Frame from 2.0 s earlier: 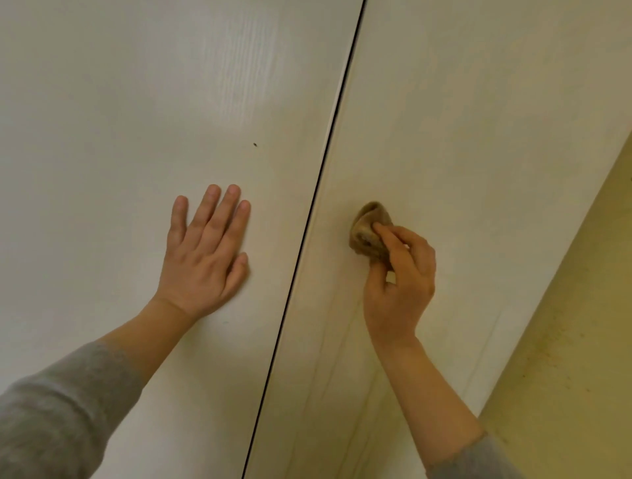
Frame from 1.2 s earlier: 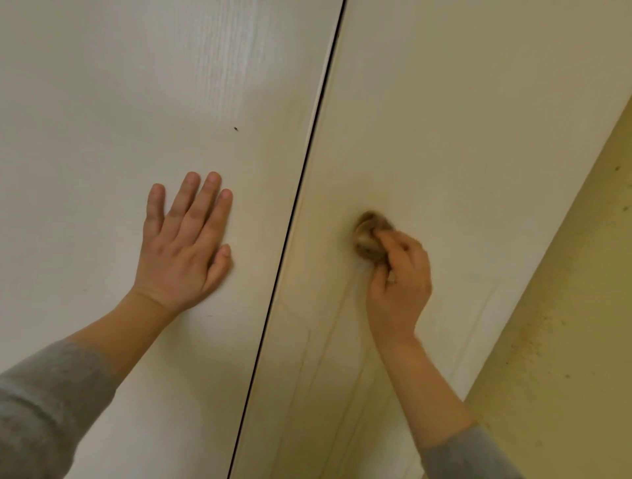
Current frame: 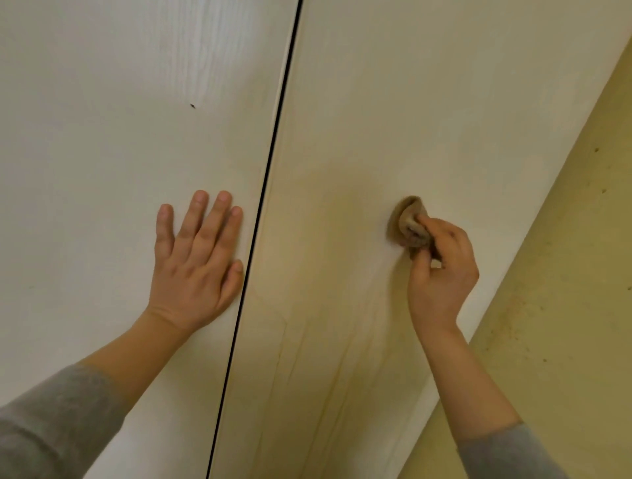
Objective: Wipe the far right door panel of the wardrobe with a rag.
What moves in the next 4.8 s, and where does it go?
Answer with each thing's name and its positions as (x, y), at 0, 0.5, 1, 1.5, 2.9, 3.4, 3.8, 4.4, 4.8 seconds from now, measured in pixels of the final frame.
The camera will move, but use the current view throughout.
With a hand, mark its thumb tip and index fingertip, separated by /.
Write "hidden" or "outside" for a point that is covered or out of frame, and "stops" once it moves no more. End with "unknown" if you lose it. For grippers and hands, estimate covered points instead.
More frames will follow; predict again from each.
crumpled brown rag: (411, 223) (388, 282) (371, 324) (425, 276) (434, 314) (492, 271) (473, 329) (398, 323) (312, 317)
right hand: (427, 248)/(422, 218) (410, 304)/(396, 274) (386, 341)/(376, 318) (434, 301)/(434, 275) (441, 335)/(439, 311) (493, 297)/(498, 268) (475, 350)/(482, 326) (397, 341)/(403, 318) (309, 332)/(315, 307)

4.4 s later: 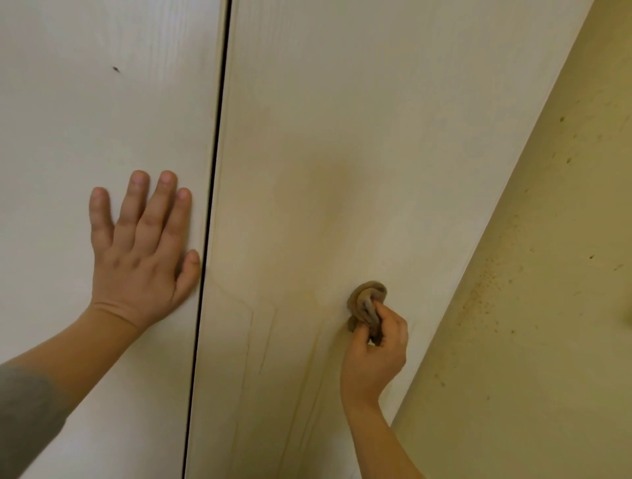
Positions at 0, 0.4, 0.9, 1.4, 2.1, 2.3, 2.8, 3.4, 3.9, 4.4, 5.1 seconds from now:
crumpled brown rag: (367, 305) (276, 305) (193, 319) (229, 313) (228, 353) (264, 300) (280, 333) (316, 319) (288, 389) (310, 382) (333, 384)
left hand: (192, 239)/(178, 180) (179, 248)/(173, 193) (111, 304)/(99, 248) (163, 339)/(134, 292) (181, 382)/(127, 320) (191, 386)/(132, 325) (186, 389)/(132, 327) (201, 396)/(141, 331) (202, 396)/(140, 332) (201, 388)/(142, 335) (213, 396)/(145, 334)
right hand: (367, 324)/(372, 299) (273, 321)/(279, 295) (200, 338)/(193, 308) (250, 321)/(241, 299) (252, 366)/(238, 344) (287, 326)/(274, 295) (298, 356)/(289, 328) (332, 342)/(325, 317) (303, 406)/(294, 384) (323, 400)/(316, 376) (344, 400)/(335, 380)

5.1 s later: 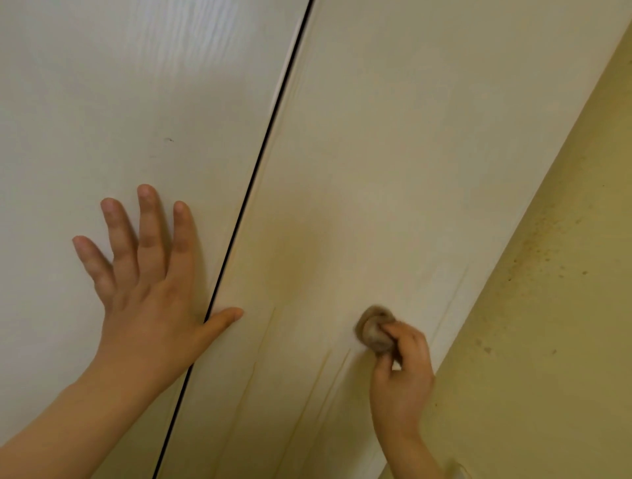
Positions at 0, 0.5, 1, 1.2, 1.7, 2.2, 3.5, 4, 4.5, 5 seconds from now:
crumpled brown rag: (376, 330) (446, 265) (484, 242) (441, 301) (483, 264) (465, 336) (264, 317) (213, 338) (222, 335) (280, 305)
left hand: (241, 313)/(180, 199) (252, 329)/(182, 203) (249, 333)/(186, 206) (248, 334)/(187, 209) (242, 336)/(189, 215) (244, 330)/(189, 216) (163, 308)/(167, 252) (145, 307)/(166, 253) (150, 302)/(163, 250) (191, 315)/(165, 248)
right hand: (389, 349)/(381, 324) (451, 293)/(455, 265) (490, 265)/(498, 236) (444, 324)/(447, 297) (484, 288)/(491, 263) (464, 353)/(471, 337) (262, 332)/(272, 305) (223, 350)/(222, 321) (241, 348)/(235, 322) (297, 327)/(294, 294)

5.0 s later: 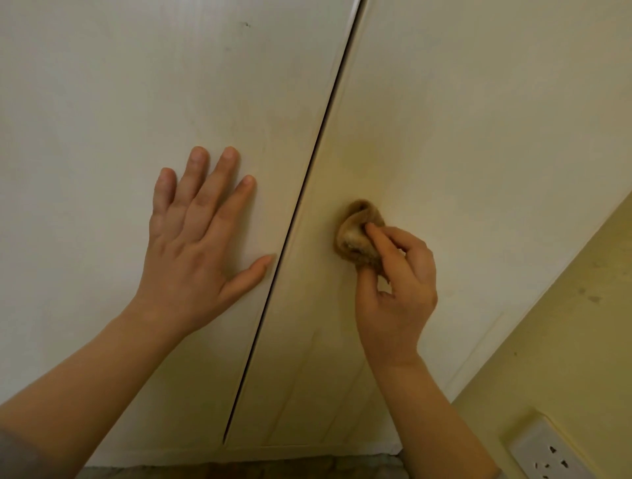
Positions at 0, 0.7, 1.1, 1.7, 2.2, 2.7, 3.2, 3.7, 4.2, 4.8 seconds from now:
crumpled brown rag: (359, 235) (380, 273) (422, 260) (464, 270) (426, 315) (427, 344) (416, 360) (479, 331) (497, 334) (497, 332)
left hand: (271, 240)/(241, 169) (291, 252)/(241, 166) (289, 252)/(242, 165) (290, 253)/(245, 167) (292, 251)/(242, 166) (294, 253)/(244, 164) (293, 254)/(243, 164) (295, 252)/(243, 164) (297, 255)/(242, 163) (297, 257)/(251, 168)
right hand: (377, 259)/(376, 223) (392, 295)/(392, 265) (437, 285)/(440, 254) (473, 295)/(477, 268) (442, 332)/(441, 307) (439, 360)/(434, 338) (428, 373)/(425, 351) (479, 349)/(484, 327) (494, 340)/(499, 340) (498, 330)/(517, 325)

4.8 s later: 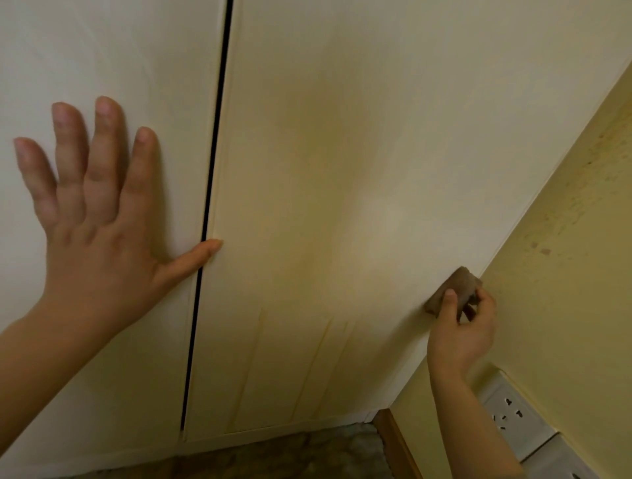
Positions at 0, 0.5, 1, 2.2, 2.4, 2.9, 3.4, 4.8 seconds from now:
crumpled brown rag: (455, 293) (469, 305) (412, 307) (210, 326) (250, 281) (207, 350) (223, 374) (310, 344)
left hand: (218, 228)/(141, 122) (217, 226)/(138, 126) (214, 231)/(134, 123) (115, 283)/(94, 214) (132, 278)/(92, 211) (137, 274)/(94, 211) (158, 285)/(96, 212) (199, 311)/(152, 238)
right hand: (456, 291)/(475, 284) (467, 304)/(484, 302) (406, 309)/(420, 300) (208, 334)/(215, 305) (250, 292)/(262, 263) (216, 353)/(215, 327) (228, 381)/(228, 356) (310, 356)/(311, 336)

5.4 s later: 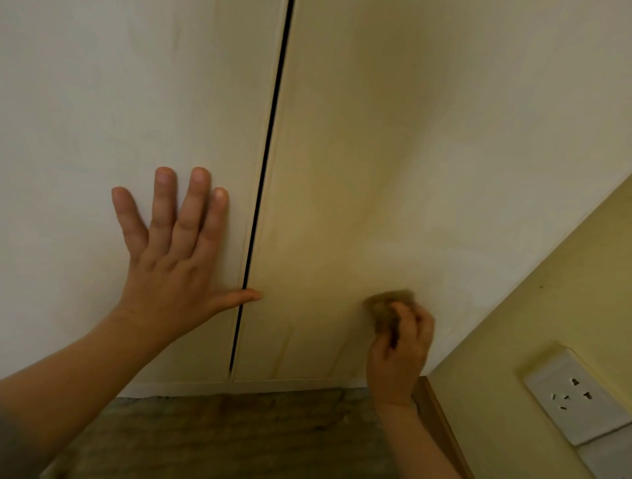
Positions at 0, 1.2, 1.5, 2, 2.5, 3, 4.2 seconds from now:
crumpled brown rag: (389, 309) (445, 317) (457, 321) (440, 339) (408, 330) (273, 331) (281, 330)
left hand: (264, 277)/(214, 177) (266, 281)/(218, 181) (266, 281)/(217, 179) (266, 280)/(215, 179) (264, 286)/(218, 181) (202, 312)/(200, 213) (214, 334)/(191, 219)
right hand: (389, 320)/(390, 301) (435, 326)/(445, 310) (456, 327)/(468, 317) (439, 347)/(448, 330) (401, 339)/(419, 324) (268, 339)/(273, 315) (287, 342)/(283, 321)

